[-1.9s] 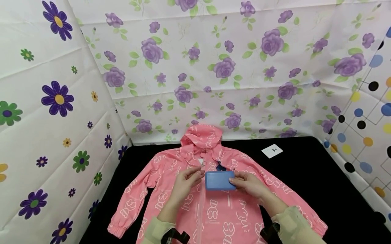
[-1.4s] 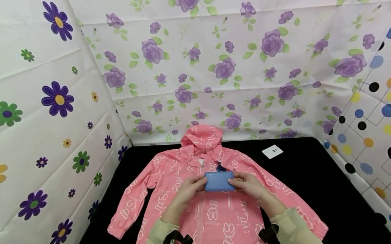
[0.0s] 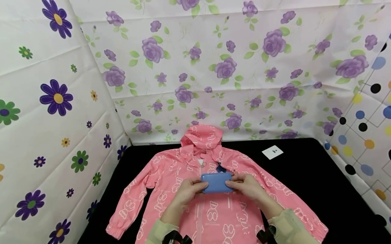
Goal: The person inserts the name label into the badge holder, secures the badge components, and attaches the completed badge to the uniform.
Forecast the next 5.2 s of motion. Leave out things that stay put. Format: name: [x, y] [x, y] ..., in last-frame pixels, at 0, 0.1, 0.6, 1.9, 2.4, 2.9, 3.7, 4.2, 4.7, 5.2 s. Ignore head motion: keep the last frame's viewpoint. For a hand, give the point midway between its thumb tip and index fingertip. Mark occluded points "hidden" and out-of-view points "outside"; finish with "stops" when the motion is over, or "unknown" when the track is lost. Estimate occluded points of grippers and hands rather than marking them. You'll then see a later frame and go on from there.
blue badge holder back cover: [218, 182] [218, 183] [222, 181] [234, 180] [229, 191] [226, 190] stops
blue badge holder frame: [216, 183] [215, 183] [214, 182] [203, 175] stops
left hand: [206, 179] [206, 179] [205, 179] [194, 174] stops
right hand: [224, 181] [224, 181] [226, 179] [238, 177] [234, 186] [230, 186] [230, 183] [233, 182] stops

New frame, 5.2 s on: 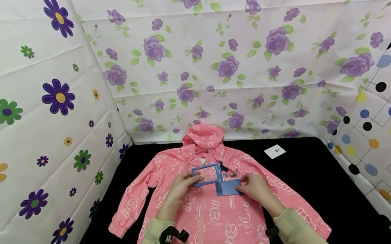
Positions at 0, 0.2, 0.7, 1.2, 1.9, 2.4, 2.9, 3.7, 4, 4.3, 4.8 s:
right hand: [236, 183] [236, 183] [236, 183] [238, 180] [260, 166] [273, 160] [276, 154] [273, 155] [273, 156] [274, 157] [275, 160]

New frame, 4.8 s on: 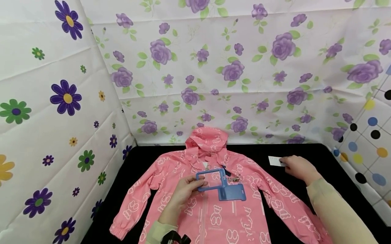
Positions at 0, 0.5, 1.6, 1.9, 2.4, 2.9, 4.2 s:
white name label card: [279, 161] [278, 160] [279, 164] [278, 164] [279, 163] [278, 163] [263, 168]
right hand: [278, 165] [277, 164] [277, 164] [276, 164] [277, 162] [276, 162] [265, 166]

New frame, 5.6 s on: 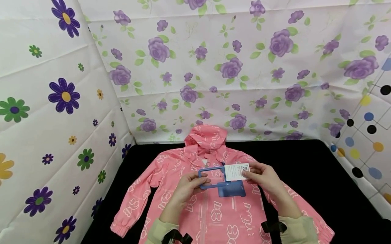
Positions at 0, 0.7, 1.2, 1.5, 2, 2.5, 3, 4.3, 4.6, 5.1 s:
blue badge holder frame: [214, 177] [215, 178] [215, 178] [216, 179] [216, 180] [218, 180] [219, 181] stops
white name label card: [238, 171] [236, 175] [234, 176] [232, 177] [230, 178] [228, 179] [225, 180] [221, 181] stops
left hand: [205, 175] [205, 175] [206, 176] [206, 176] [207, 176] [209, 178] stops
right hand: [240, 167] [238, 170] [237, 170] [233, 172] [230, 175] [228, 176] [226, 178] stops

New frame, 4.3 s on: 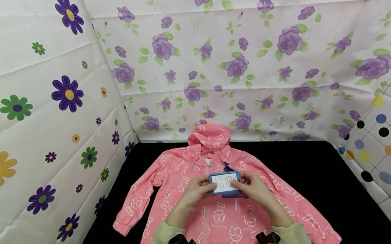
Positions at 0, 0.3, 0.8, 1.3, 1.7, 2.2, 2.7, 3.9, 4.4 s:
blue badge holder frame: [224, 182] [224, 182] [224, 182] [217, 177] [214, 174] stops
white name label card: [225, 182] [224, 182] [223, 183] [216, 177] [212, 174] stops
left hand: [215, 181] [214, 180] [214, 180] [206, 175] [202, 172] stops
right hand: [229, 179] [229, 179] [228, 180] [236, 172] [241, 173] [241, 180] [240, 184] [239, 186] [239, 187]

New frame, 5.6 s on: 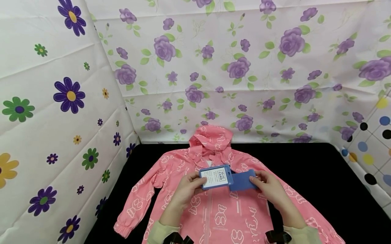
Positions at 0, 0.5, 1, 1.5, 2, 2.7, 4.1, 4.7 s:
blue badge holder back cover: [243, 181] [250, 169] [244, 173] [242, 175] [242, 175] [242, 175] [237, 178] [236, 178]
right hand: [247, 174] [256, 164] [252, 166] [249, 167] [249, 168] [248, 169] [246, 169] [245, 169]

